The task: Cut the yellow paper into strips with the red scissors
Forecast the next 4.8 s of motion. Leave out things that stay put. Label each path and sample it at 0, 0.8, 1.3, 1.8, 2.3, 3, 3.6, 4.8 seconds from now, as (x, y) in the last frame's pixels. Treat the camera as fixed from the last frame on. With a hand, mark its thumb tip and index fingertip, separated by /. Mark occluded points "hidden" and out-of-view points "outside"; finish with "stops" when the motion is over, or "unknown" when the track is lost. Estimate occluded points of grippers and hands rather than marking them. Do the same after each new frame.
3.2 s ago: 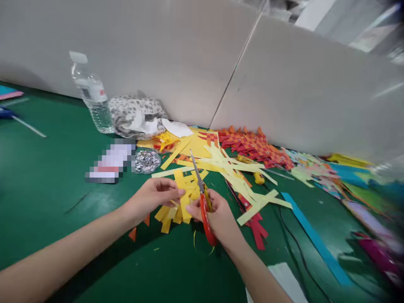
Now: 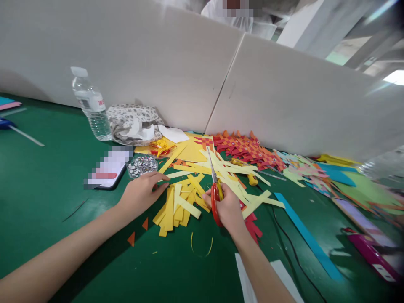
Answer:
red-handled scissors: (215, 185) (219, 186) (230, 185) (208, 196) (219, 190) (223, 187) (224, 186) (229, 186)
pale yellow paper strip: (176, 174) (183, 176) (188, 202) (191, 197) (189, 197) (189, 195) (190, 192) (192, 194)
left hand: (168, 185)/(171, 183) (173, 182)/(170, 180) (181, 204)/(180, 207) (178, 199)/(179, 203) (181, 200)/(175, 204) (181, 193)/(179, 187) (179, 188)/(181, 186) (179, 192)/(175, 194)
right hand: (205, 194)/(212, 194) (204, 187)/(210, 194) (210, 187)/(215, 190) (191, 213)/(202, 210) (196, 205)/(209, 198) (198, 197)/(213, 193) (202, 193)/(215, 191) (209, 189)/(219, 191)

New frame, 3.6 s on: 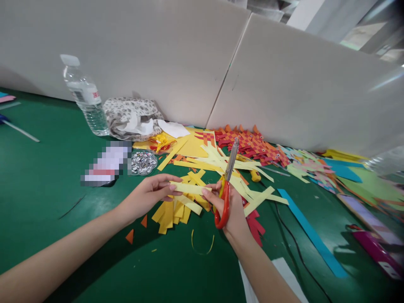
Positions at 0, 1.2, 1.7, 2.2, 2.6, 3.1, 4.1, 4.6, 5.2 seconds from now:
red-handled scissors: (227, 183) (232, 183) (230, 185) (218, 191) (203, 197) (197, 203) (197, 202) (197, 202) (202, 196)
pale yellow paper strip: (190, 189) (193, 191) (192, 189) (178, 189) (169, 179) (165, 174) stops
left hand: (179, 185)/(181, 182) (179, 189)/(175, 191) (178, 184)/(174, 184) (190, 200)/(190, 198) (178, 186)/(177, 184) stops
right hand: (203, 190)/(216, 188) (210, 186)/(221, 187) (204, 191)/(220, 189) (191, 200)/(207, 198) (194, 204)/(205, 196) (190, 211)/(200, 199) (189, 211)/(202, 204) (189, 210)/(202, 204) (191, 202)/(208, 205)

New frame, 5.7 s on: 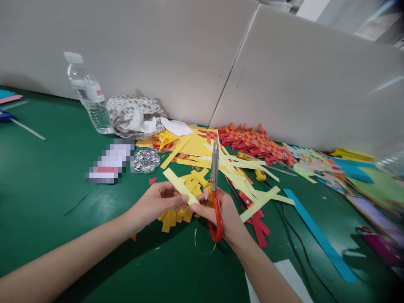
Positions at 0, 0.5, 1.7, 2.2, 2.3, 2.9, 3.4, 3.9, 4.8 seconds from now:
red-handled scissors: (214, 192) (217, 190) (233, 183) (230, 185) (232, 185) (222, 189) (222, 189) (218, 190) (197, 201)
pale yellow paper strip: (181, 188) (180, 187) (192, 184) (205, 186) (207, 189) (199, 201) (195, 189) (188, 186) (163, 160)
left hand: (191, 197)/(189, 198) (187, 190)/(184, 192) (176, 179)/(173, 179) (186, 192)/(180, 193) (190, 198)/(184, 200) (192, 215)/(188, 217) (191, 206)/(186, 207) (191, 206)/(185, 207) (177, 181)/(175, 184)
right hand: (190, 208)/(205, 199) (193, 206)/(208, 196) (209, 188)/(222, 188) (204, 189)/(210, 188) (204, 188)/(210, 188) (196, 203)/(212, 197) (195, 201)/(211, 196) (193, 202)/(210, 196) (189, 209)/(201, 197)

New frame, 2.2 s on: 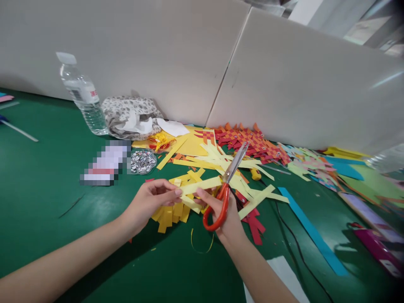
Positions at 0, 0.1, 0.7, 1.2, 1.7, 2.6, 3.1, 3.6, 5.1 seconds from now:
red-handled scissors: (225, 184) (227, 185) (217, 188) (218, 189) (214, 189) (194, 201) (194, 201) (194, 201) (208, 193)
pale yellow paper strip: (201, 186) (203, 189) (195, 201) (191, 189) (184, 186) (159, 161) (158, 161) (159, 161) (181, 184)
left hand: (182, 192)/(177, 193) (186, 198)/(180, 200) (188, 215)/(184, 217) (187, 206)/(183, 207) (187, 206)/(181, 207) (173, 181)/(170, 184) (174, 181)/(171, 183) (173, 181)/(171, 184) (183, 193)/(179, 194)
right hand: (199, 188)/(206, 188) (200, 188)/(206, 187) (191, 203)/(208, 196) (191, 200)/(207, 195) (189, 201)/(206, 196) (185, 209)/(197, 197) (184, 209)/(203, 208) (182, 208)/(202, 210) (186, 208)/(201, 199)

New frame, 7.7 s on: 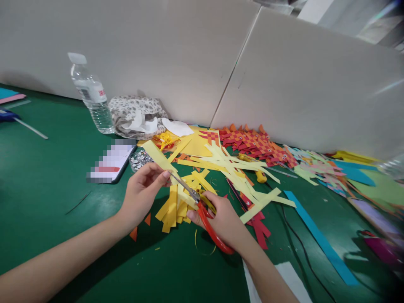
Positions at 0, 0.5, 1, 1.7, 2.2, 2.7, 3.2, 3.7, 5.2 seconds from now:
red-handled scissors: (199, 203) (199, 202) (198, 203) (197, 203) (198, 203) (198, 203) (198, 203) (199, 203) (214, 193)
pale yellow paper strip: (161, 161) (165, 164) (165, 167) (165, 167) (168, 169) (170, 173) (169, 171) (170, 172) (182, 187)
left hand: (168, 173)/(166, 174) (175, 178)/(169, 180) (176, 179)/(171, 183) (176, 179)/(172, 184) (177, 181)/(172, 185) (180, 183)/(175, 186) (179, 183)/(173, 187) (180, 183)/(174, 187) (184, 188)/(180, 190)
right hand: (191, 215)/(202, 212) (190, 213)/(203, 210) (188, 213)/(202, 210) (187, 213)/(203, 212) (188, 214)/(203, 212) (189, 214)/(202, 210) (189, 216)/(203, 210) (188, 214)/(206, 211) (190, 208)/(206, 200)

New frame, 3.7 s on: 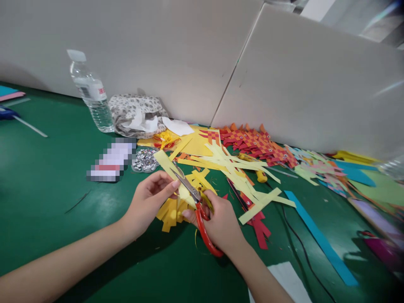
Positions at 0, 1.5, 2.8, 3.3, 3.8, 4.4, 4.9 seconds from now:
red-handled scissors: (199, 203) (215, 192) (197, 202) stops
pale yellow paper strip: (170, 171) (183, 186) (157, 160) (161, 164) (163, 166) (169, 174) (172, 177)
left hand: (180, 182)/(174, 186) (184, 187)/(180, 189) (162, 164)/(157, 166) (164, 165)/(159, 167) (164, 166)/(158, 169) (168, 171)/(164, 173) (172, 174)/(168, 179)
right hand: (188, 213)/(206, 211) (191, 207)/(206, 200) (190, 215)/(203, 214) stops

